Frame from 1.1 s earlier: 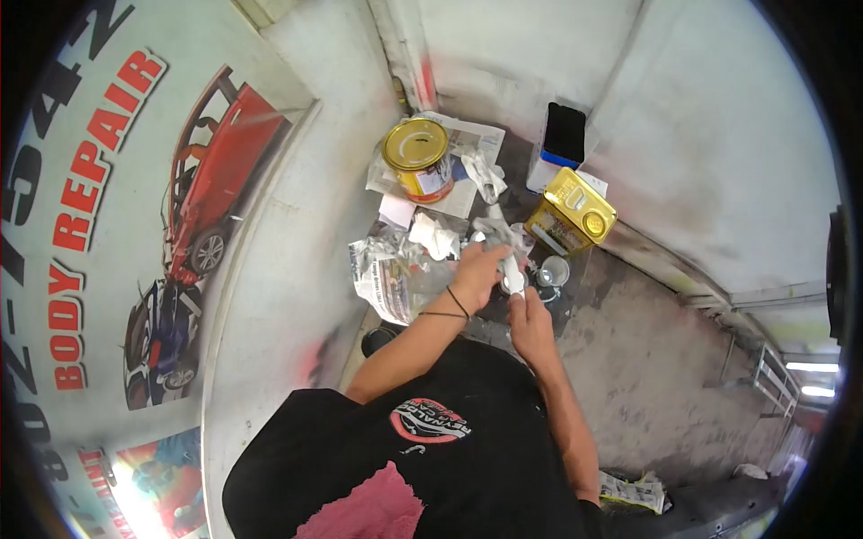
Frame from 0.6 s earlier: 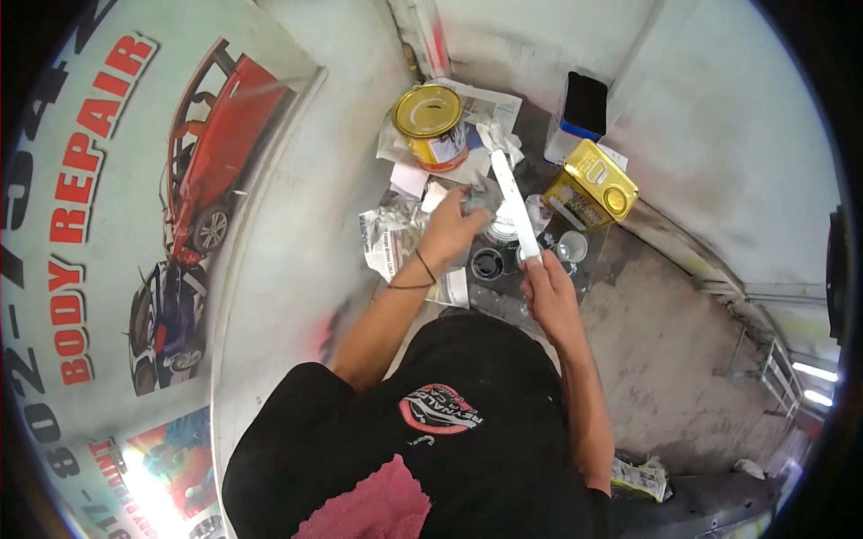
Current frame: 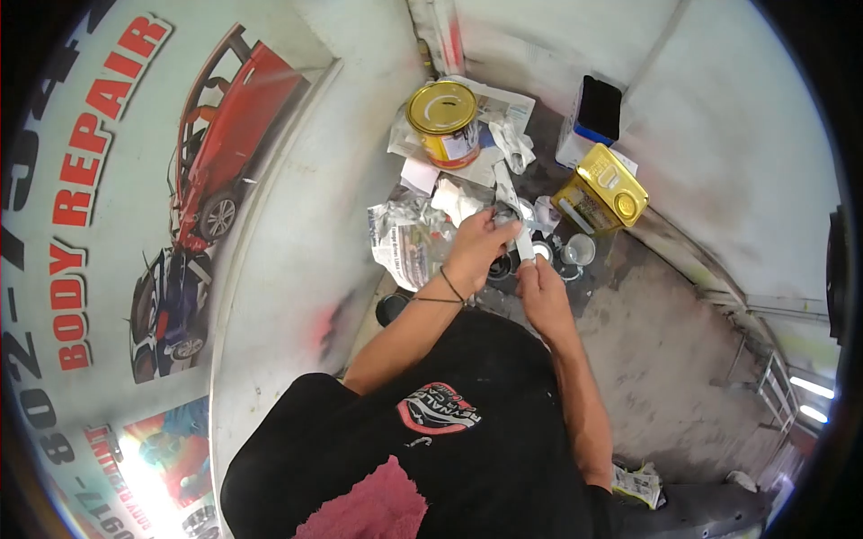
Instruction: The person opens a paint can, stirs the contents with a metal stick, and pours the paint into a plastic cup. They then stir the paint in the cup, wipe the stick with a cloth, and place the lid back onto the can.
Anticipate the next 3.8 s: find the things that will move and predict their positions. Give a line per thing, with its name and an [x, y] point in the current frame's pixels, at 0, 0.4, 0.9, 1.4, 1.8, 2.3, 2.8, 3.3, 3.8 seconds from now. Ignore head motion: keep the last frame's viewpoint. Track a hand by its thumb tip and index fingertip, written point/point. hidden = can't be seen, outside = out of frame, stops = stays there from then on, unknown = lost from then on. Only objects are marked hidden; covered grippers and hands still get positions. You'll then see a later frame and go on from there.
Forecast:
flat metal stirring stick: [515, 216] [515, 241] [508, 221] [491, 217] [502, 128] [537, 235] [537, 236] [481, 97] [466, 118]
crumpled gray wiping cloth: [503, 216] [447, 150] [491, 217] [393, 190] [402, 197] [414, 206] stops
left hand: [517, 226]/[515, 216] [449, 147]/[453, 144] [500, 216]/[506, 216] [397, 193]/[386, 192] [443, 167]/[396, 140] [472, 120]/[429, 73] [467, 129]/[441, 72] [435, 122]/[429, 109] [414, 298]/[415, 287]
right hand: [527, 261]/[524, 277] [543, 293]/[532, 307] [520, 262]/[519, 255] [508, 253]/[502, 254] [499, 156]/[491, 155] [533, 283]/[530, 274] [537, 285]/[533, 276] [488, 127]/[495, 114] [523, 188]/[526, 177]

